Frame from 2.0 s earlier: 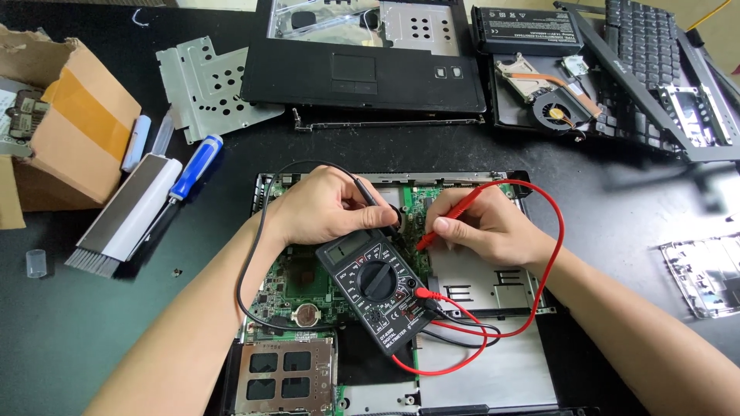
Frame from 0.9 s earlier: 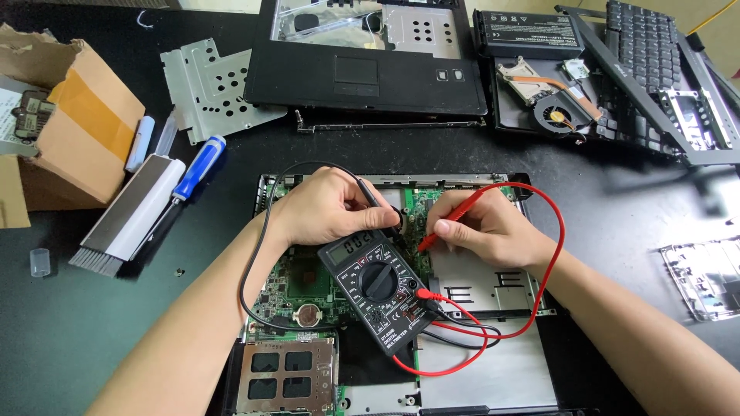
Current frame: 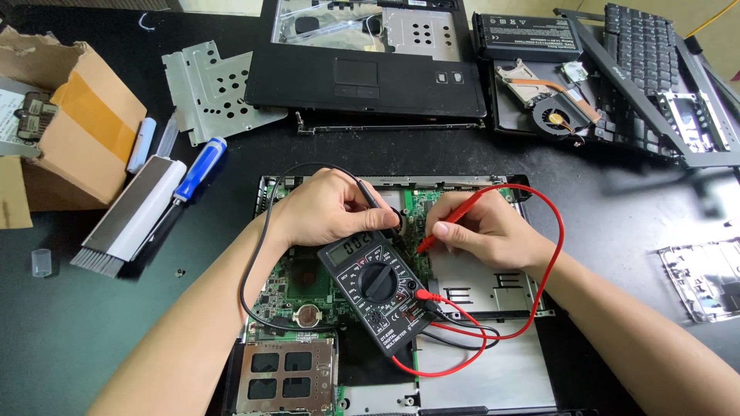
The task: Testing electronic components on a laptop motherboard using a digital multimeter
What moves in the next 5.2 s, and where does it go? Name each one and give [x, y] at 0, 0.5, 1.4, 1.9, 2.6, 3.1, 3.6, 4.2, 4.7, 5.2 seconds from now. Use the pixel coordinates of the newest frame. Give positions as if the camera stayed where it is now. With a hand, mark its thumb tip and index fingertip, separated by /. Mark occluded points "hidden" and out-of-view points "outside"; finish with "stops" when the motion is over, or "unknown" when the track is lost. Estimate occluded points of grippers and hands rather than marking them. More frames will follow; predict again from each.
left hand: [398, 216]/[394, 217] [398, 215]/[393, 218] [398, 214]/[394, 216] [399, 212]/[394, 218] [398, 196]/[387, 221] stops
right hand: [432, 227]/[425, 237] [431, 228]/[426, 239] [431, 227]/[424, 238] [436, 219]/[426, 231] [425, 229]/[416, 232] stops

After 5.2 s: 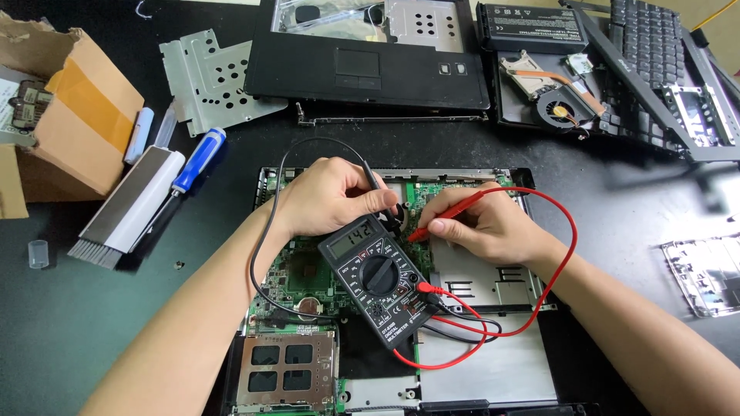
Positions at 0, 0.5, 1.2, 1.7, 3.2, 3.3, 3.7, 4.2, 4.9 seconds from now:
red multimeter test probe: [446, 215] [446, 215] [447, 215] [445, 215] [489, 187] [485, 192] [468, 201] stops
left hand: [400, 192]/[393, 210] [399, 193]/[391, 210] [399, 194]/[391, 213] [401, 192]/[395, 211] [397, 193]/[407, 191] [396, 194]/[407, 190] [399, 212]/[414, 204] stops
right hand: [427, 222]/[414, 225] [428, 222]/[417, 225] [428, 222]/[415, 225] [427, 222]/[414, 224] [481, 175]/[467, 198] [475, 182]/[461, 205] [455, 199]/[443, 214] stops

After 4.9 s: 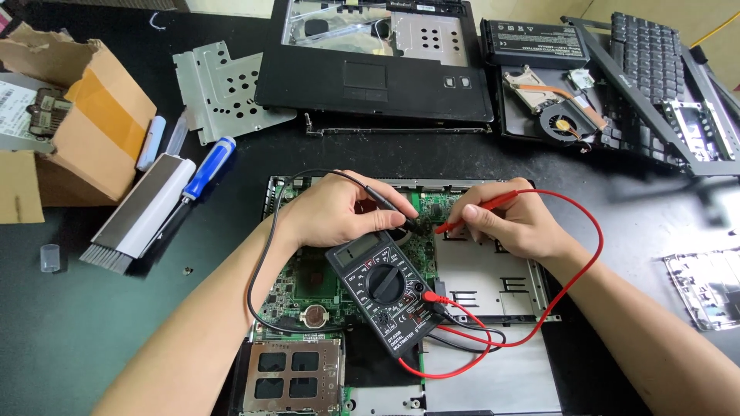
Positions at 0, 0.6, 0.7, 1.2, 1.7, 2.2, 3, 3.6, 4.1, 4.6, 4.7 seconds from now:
right hand: [462, 207]/[451, 225] [457, 215]/[445, 228] [458, 214]/[445, 229] [459, 214]/[447, 229] [458, 213]/[446, 227] [458, 213]/[446, 227] [456, 218]/[444, 228] [447, 225]/[442, 221] [442, 233]/[439, 229] stops

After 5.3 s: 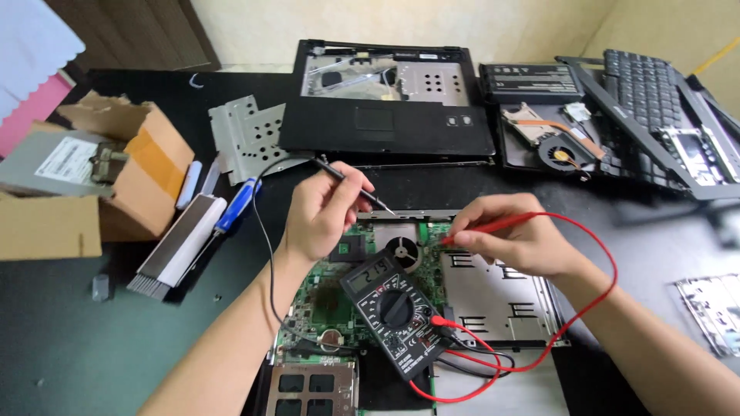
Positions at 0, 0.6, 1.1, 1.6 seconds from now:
red multimeter test probe: [486, 229] [399, 192] [394, 200] [392, 202]
black multimeter test probe: [353, 185] [325, 193] [329, 197] [330, 197]
left hand: [358, 175]/[372, 190] [337, 178]/[339, 197] [341, 187]/[342, 202] [343, 189]/[343, 211]
right hand: [455, 239]/[452, 239] [371, 195]/[391, 198] [367, 208]/[384, 205] [363, 204]/[394, 210]

